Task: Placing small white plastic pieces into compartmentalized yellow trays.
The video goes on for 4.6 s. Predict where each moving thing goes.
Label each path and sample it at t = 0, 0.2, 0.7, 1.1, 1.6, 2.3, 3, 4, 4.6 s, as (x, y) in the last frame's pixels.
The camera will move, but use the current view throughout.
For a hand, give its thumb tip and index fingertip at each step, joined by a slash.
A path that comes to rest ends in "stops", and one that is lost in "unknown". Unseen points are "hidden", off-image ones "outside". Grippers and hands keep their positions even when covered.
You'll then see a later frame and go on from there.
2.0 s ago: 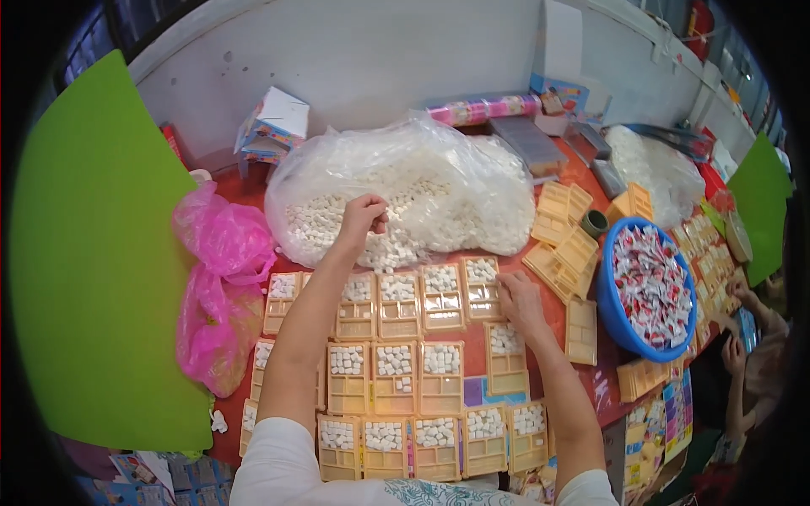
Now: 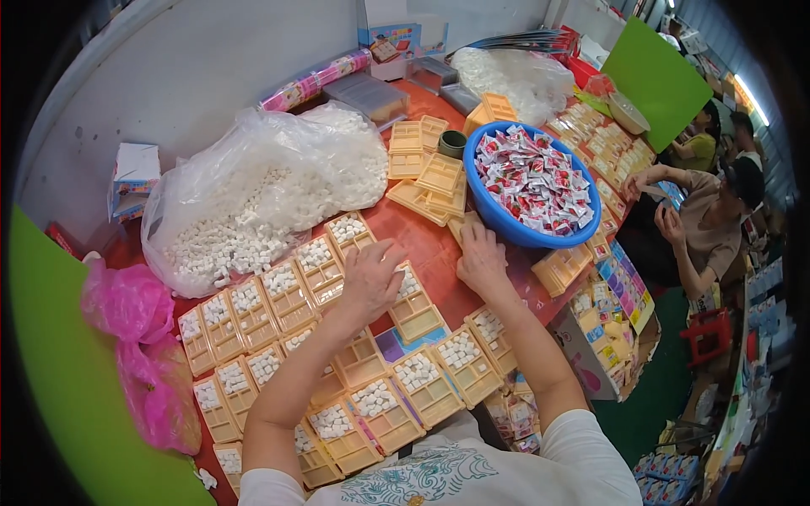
yellow compartment tray: (466, 230) (465, 225) (414, 259) (343, 263) (313, 269) (320, 286) (242, 302) (234, 247) (269, 227)
left hand: (397, 271)/(401, 248) (405, 278)/(410, 256) (395, 261)/(383, 236) (335, 268)/(334, 246) (334, 288)/(313, 247) (355, 304)/(316, 255) (240, 306)/(260, 275) (233, 248)/(240, 225) (264, 228)/(263, 206)
right hand: (465, 256)/(469, 236) (474, 253)/(473, 236) (436, 263)/(427, 237) (373, 263)/(363, 247) (338, 276)/(325, 263) (342, 279)/(339, 281) (251, 221)/(250, 221) (282, 202)/(277, 195) (259, 198)/(250, 196)

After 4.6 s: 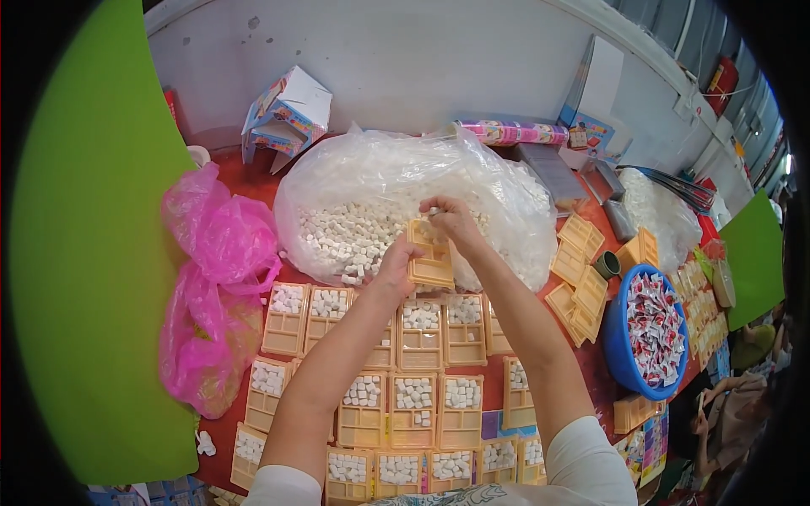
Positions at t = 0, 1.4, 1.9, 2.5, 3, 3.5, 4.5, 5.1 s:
yellow compartment tray: (430, 256) (415, 274) (421, 294) (503, 399) (564, 384) (553, 386) (559, 390) (559, 390)
left hand: (421, 253)/(425, 228) (410, 279)/(403, 245) (413, 302)/(413, 263) (492, 409)/(493, 366) (529, 405)/(538, 374) (533, 401)/(555, 385) (538, 390)/(554, 375) (538, 387)/(558, 369)
right hand: (430, 220)/(421, 212) (435, 269)/(437, 263) (447, 263)/(449, 248) (516, 385)/(522, 348) (575, 375)/(584, 347) (562, 373)/(570, 348) (579, 376)/(580, 375) (577, 338)/(580, 333)

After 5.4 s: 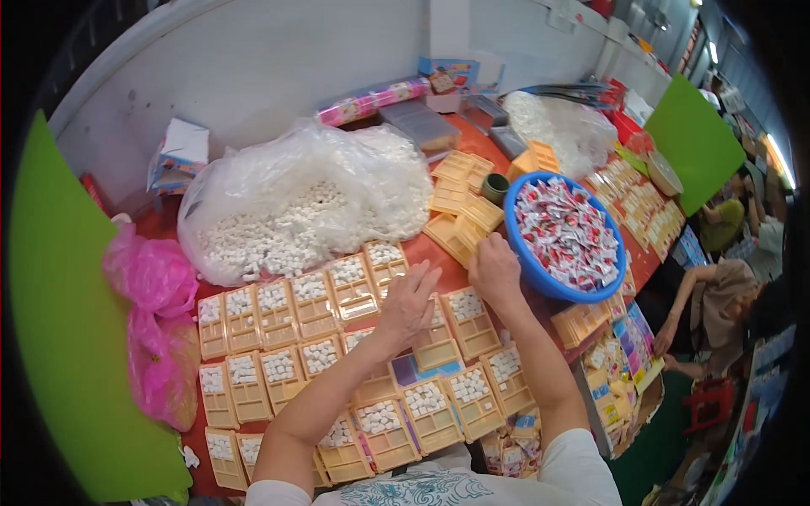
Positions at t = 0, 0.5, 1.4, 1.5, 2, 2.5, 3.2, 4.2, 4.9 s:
yellow compartment tray: (466, 237) (371, 253) (284, 254) (287, 251) (287, 250) (290, 253) (313, 299) (417, 350) (427, 262)
left hand: (429, 303)/(437, 270) (362, 275)/(357, 240) (280, 259)/(275, 232) (284, 255)/(280, 229) (283, 255)/(282, 232) (289, 257)/(286, 234) (309, 299)/(302, 269) (399, 331)/(394, 311) (415, 256)/(412, 242)
right hand: (475, 256)/(480, 251) (374, 259)/(363, 258) (312, 204)/(310, 203) (300, 204)/(298, 205) (322, 214)/(321, 212) (292, 217)/(287, 214) (326, 261)/(323, 238) (444, 281)/(449, 271) (468, 241)/(470, 241)

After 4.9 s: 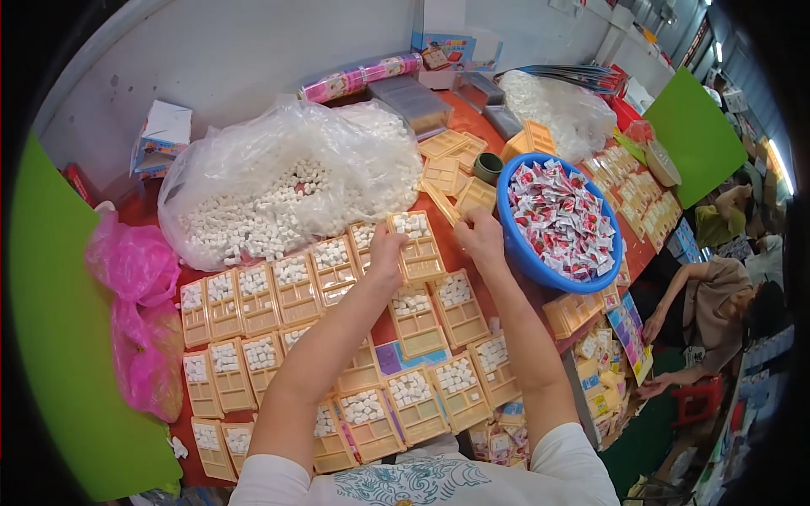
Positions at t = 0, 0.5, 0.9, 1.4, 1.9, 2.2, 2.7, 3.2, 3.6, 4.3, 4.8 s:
yellow compartment tray: (416, 245) (428, 238) (435, 242) (448, 245) (433, 241) stops
yellow compartment tray: (442, 204) (447, 205) (454, 206) (457, 208) (438, 209) (436, 210) (405, 226) (339, 330) (345, 358) (352, 370) (342, 370)
left hand: (404, 237)/(402, 222) (419, 227)/(413, 214) (422, 235)/(412, 211) (447, 252)/(430, 219) (438, 247)/(434, 218) (441, 248)/(437, 218) (388, 245)/(404, 236) (325, 335)/(332, 309) (330, 367)/(338, 345) (335, 381)/(343, 357) (329, 380)/(335, 356)
right hand: (460, 223)/(463, 223) (466, 228)/(467, 228) (472, 230)/(473, 229) (474, 232)/(475, 230) (459, 236)/(459, 236) (458, 237)/(458, 236) (417, 276)/(421, 268) (421, 348)/(423, 342) (511, 325)/(518, 321) (550, 246)/(553, 247) (485, 282)/(487, 279)

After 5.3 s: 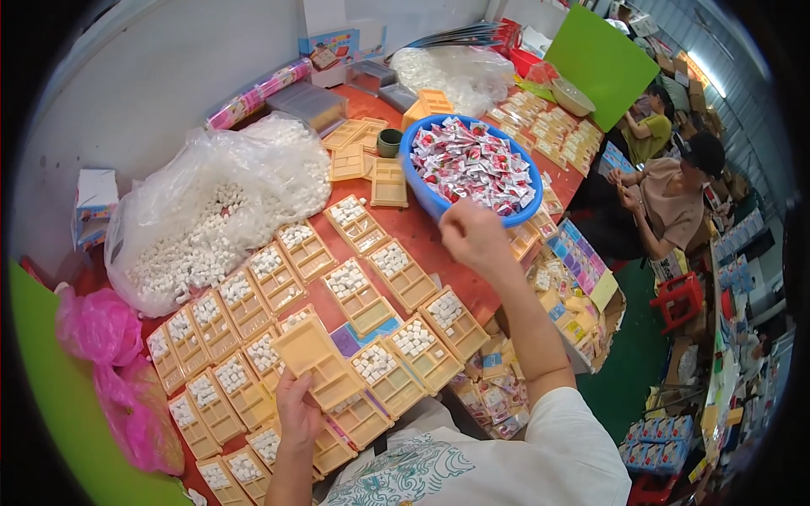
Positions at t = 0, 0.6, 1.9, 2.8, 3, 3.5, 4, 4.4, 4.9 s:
yellow compartment tray: (318, 362) (319, 327) (230, 235) (239, 267) (245, 272) (250, 283) (250, 286) (255, 294) (282, 317)
left hand: (305, 374)/(305, 351) (306, 332)/(312, 315) (227, 236)/(226, 221) (233, 268)/(230, 254) (238, 275)/(233, 258) (243, 283)/(238, 269) (239, 290)/(237, 275) (245, 301)/(243, 284) (271, 323)/(270, 306)
right hand: (446, 223)/(449, 224) (321, 286)/(310, 269) (219, 213)/(213, 207) (244, 257)/(253, 252) (248, 258)/(255, 256) (249, 287)/(251, 282) (250, 260)/(249, 254) (253, 273)/(254, 269) (284, 298)/(281, 292)

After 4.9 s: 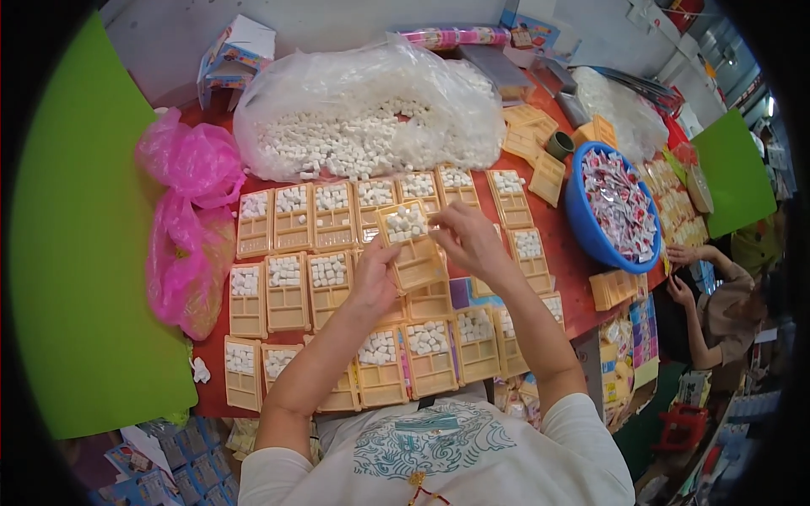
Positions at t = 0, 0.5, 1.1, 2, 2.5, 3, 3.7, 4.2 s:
yellow compartment tray: (413, 244) (442, 271) (503, 298) (566, 272) (550, 260) (554, 255) (565, 249) (567, 252)
left hand: (400, 245)/(405, 229) (426, 269)/(430, 248) (480, 296)/(486, 275) (535, 308)/(534, 293) (518, 327)/(525, 312) (511, 330)/(519, 318) (414, 174)/(419, 162) (394, 123)/(398, 110)
right hand: (435, 229)/(435, 222) (462, 281)/(466, 277) (518, 291)/(533, 262) (574, 273)/(577, 250) (561, 261)/(561, 237) (565, 256)/(567, 241) (551, 255)/(559, 238) (508, 236)/(508, 217)

